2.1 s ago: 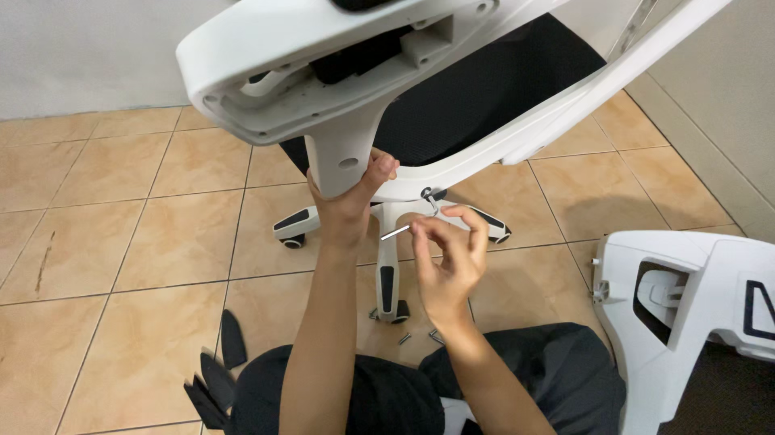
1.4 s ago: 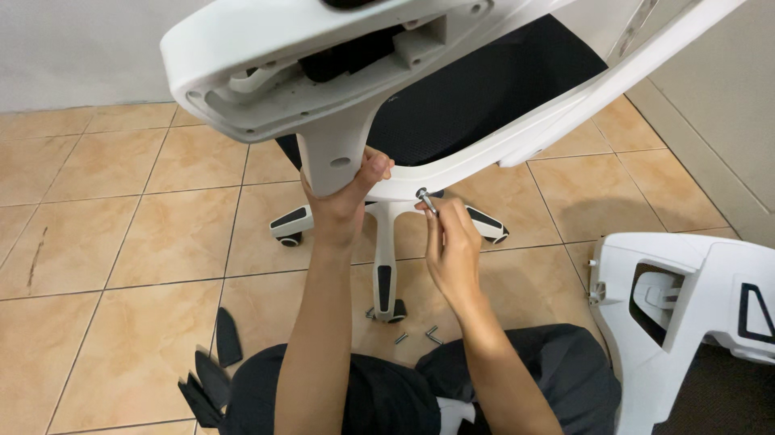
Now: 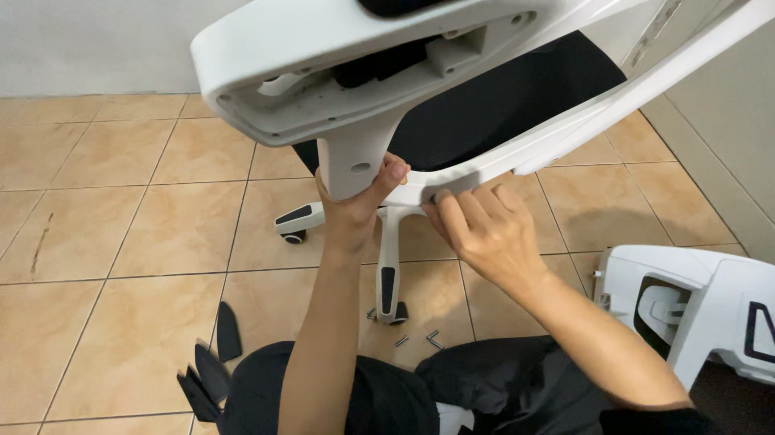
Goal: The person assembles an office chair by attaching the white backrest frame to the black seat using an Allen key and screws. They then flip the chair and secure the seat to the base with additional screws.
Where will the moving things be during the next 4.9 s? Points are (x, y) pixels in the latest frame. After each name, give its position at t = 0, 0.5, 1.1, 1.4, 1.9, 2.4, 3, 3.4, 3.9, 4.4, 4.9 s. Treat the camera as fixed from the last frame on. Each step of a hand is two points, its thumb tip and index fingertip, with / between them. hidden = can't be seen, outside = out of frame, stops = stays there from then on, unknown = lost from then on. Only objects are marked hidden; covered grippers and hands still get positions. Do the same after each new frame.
silver Allen key: (448, 217) (451, 222) (419, 228) (415, 227) (418, 232) (448, 212) (466, 206) (426, 213) (419, 204) (446, 212) (465, 211)
left hand: (401, 167)/(390, 173) (394, 164)/(382, 170) (391, 163)/(377, 167) (393, 161)/(379, 167) (393, 160)/(377, 167) (390, 166)/(381, 166) (396, 167)/(386, 168) (391, 168)/(378, 162) (403, 166)/(395, 164) stops
right hand: (427, 199)/(447, 201) (447, 230)/(444, 218) (441, 221)/(429, 218) (437, 219)/(427, 217) (429, 222)/(422, 224) (448, 221)/(449, 205) (491, 190)/(475, 183) (426, 220)/(426, 203) (449, 200)/(436, 211) (424, 216)/(445, 200) (433, 212)/(439, 196)

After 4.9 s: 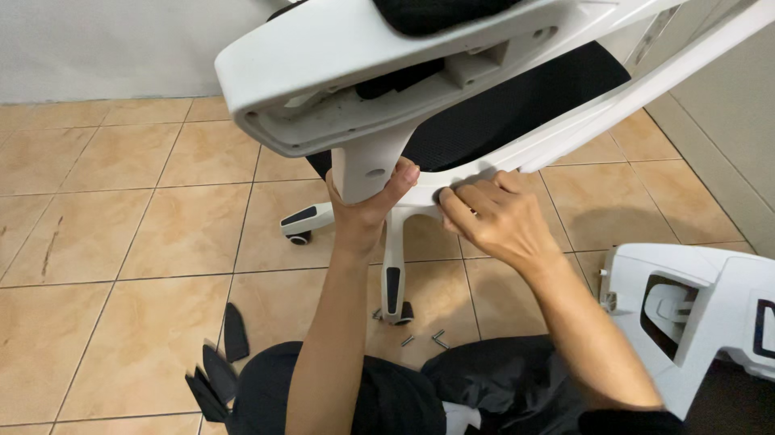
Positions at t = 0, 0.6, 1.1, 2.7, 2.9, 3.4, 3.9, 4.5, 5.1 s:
white armrest frame with black pad: (417, 116) (410, 123) (400, 112) (390, 143) (385, 147) (373, 154) (359, 144) outside outside
silver Allen key: (472, 214) (466, 223) (462, 229) (436, 314) hidden hidden hidden (538, 192) (523, 199)
silver bolt: (438, 197) (440, 201) (439, 202) (440, 368) stops
black chair seat on white wheeled base: (490, 109) (490, 109) (490, 109) (490, 109) (490, 109) (472, 164) (480, 145) (490, 102) (492, 98)
left hand: (411, 171)/(403, 171) (411, 179)/(397, 170) (403, 168)/(387, 173) (414, 174)/(394, 183) (416, 175)/(396, 185) (414, 179)/(395, 178) (409, 180)/(390, 178) (298, 175)/(303, 190) (305, 177)/(307, 184)
right hand: (441, 214)/(447, 198) (469, 212)/(478, 218) (435, 201)/(440, 204) (425, 314)/(422, 308) (552, 270)/(539, 262) (685, 261)/(666, 251) (705, 275)/(683, 263) (540, 204)/(538, 195) (519, 204)/(511, 197)

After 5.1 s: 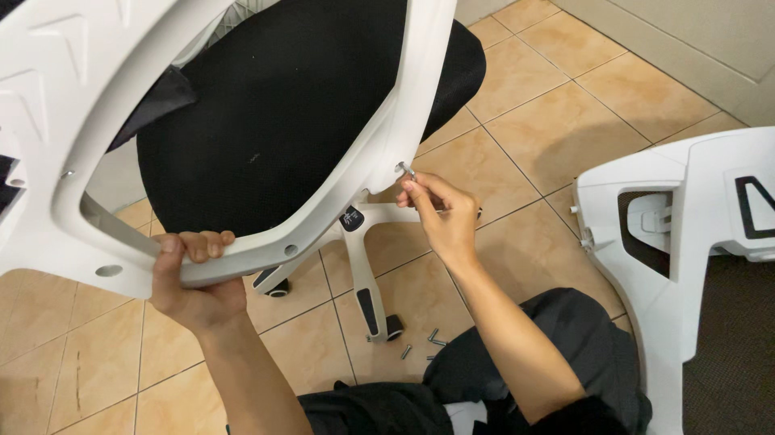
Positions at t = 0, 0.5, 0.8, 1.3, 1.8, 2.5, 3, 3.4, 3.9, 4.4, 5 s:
white armrest frame with black pad: (139, 60) (126, 81) (124, 97) (138, 100) (134, 112) (137, 103) (138, 107) (141, 106) (150, 108) (142, 107) (139, 113)
silver Allen key: (412, 176) (413, 176) (424, 167) (419, 181) (415, 194) (439, 138) (419, 181) (450, 151) (412, 189) (438, 166) (439, 193)
silver bolt: (401, 167) (402, 167) (410, 162) (411, 167) (412, 172) (410, 162) (412, 156) (414, 158) (407, 161) stops
left hand: (169, 246)/(176, 249) (172, 246)/(177, 247) (180, 239)/(181, 242) (196, 236)/(195, 236) (188, 239)/(189, 243) (197, 229)/(199, 238) stops
right hand: (407, 184)/(402, 179) (411, 179)/(407, 174) (433, 161)/(433, 162) (405, 168)/(394, 154) (405, 219)/(395, 209) (431, 144)/(435, 128) (403, 217)/(395, 201) (461, 154)/(457, 149) (400, 206)/(390, 192) (429, 186)/(434, 185) (412, 170)/(424, 162)

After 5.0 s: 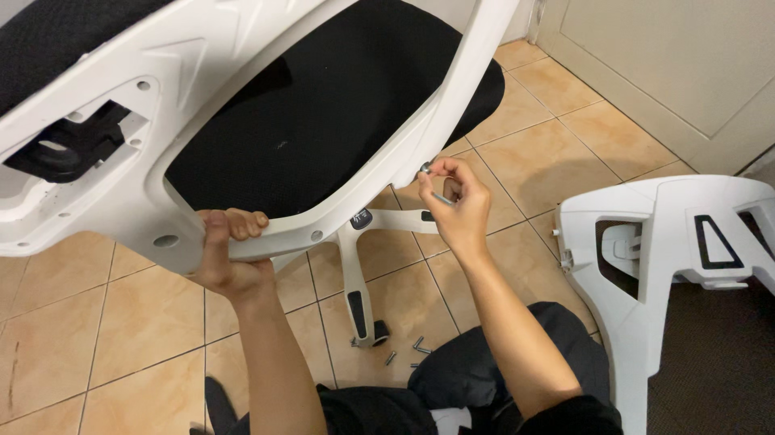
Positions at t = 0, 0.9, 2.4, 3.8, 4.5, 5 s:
white armrest frame with black pad: (196, 97) hidden outside outside stops
silver Allen key: (443, 199) (401, 321) (212, 402) (404, 304) (464, 312) (459, 298)
silver bolt: (426, 168) (375, 345) stops
black chair seat on white wheeled base: (323, 109) (323, 109) (323, 109) (323, 109) (292, 103) (245, 109)
right hand: (421, 177)/(432, 170) (395, 320)/(395, 310) outside/(196, 406) (391, 293)/(385, 304) (454, 300)/(445, 309) (448, 293)/(444, 298)

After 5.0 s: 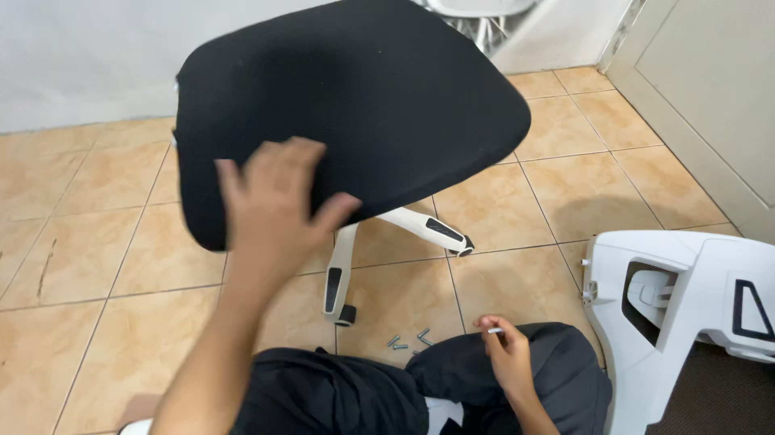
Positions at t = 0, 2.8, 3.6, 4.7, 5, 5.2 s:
white armrest frame with black pad: (478, 12) (441, 63) (356, 191) (353, 171) (357, 172) (358, 166)
silver Allen key: (494, 331) (502, 55) (401, 235) (387, 202) stops
black chair seat on white wheeled base: (345, 109) (326, 87) (347, 94) stops
left hand: (348, 206)/(311, 153) (367, 322)/(354, 296) (329, 150)/(294, 107) (309, 102)/(299, 102) stops
right hand: (484, 323)/(478, 327) (465, 54)/(489, 37) (388, 249)/(400, 195) (388, 205)/(395, 201) (388, 205)/(396, 210) (393, 208)/(394, 208)

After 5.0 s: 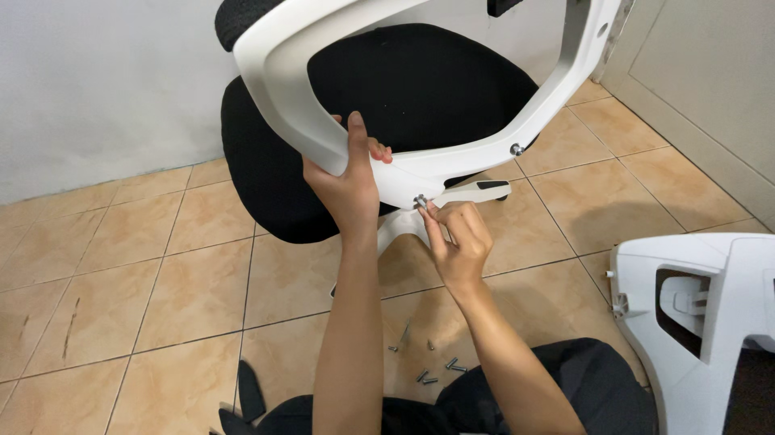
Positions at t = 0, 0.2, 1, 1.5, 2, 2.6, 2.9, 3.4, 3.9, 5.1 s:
silver Allen key: (426, 208) (424, 208) (440, 189) (415, 219) (436, 212) (426, 217) (419, 220) (447, 204) (419, 217) (431, 235)
left hand: (359, 116)/(344, 117) (357, 116)/(343, 120) (359, 120)/(345, 125) (364, 121)/(354, 131) (362, 119)/(349, 127) (360, 120)/(350, 130) (364, 122)/(358, 132) stops
right hand: (425, 211)/(434, 216) (427, 216)/(428, 216) (438, 183)/(438, 166) (382, 243)/(389, 226) (454, 215)/(457, 204) (383, 215)/(384, 205) (392, 250)/(395, 244) (478, 201)/(478, 189) (387, 241)/(388, 231) (417, 203)/(428, 197)

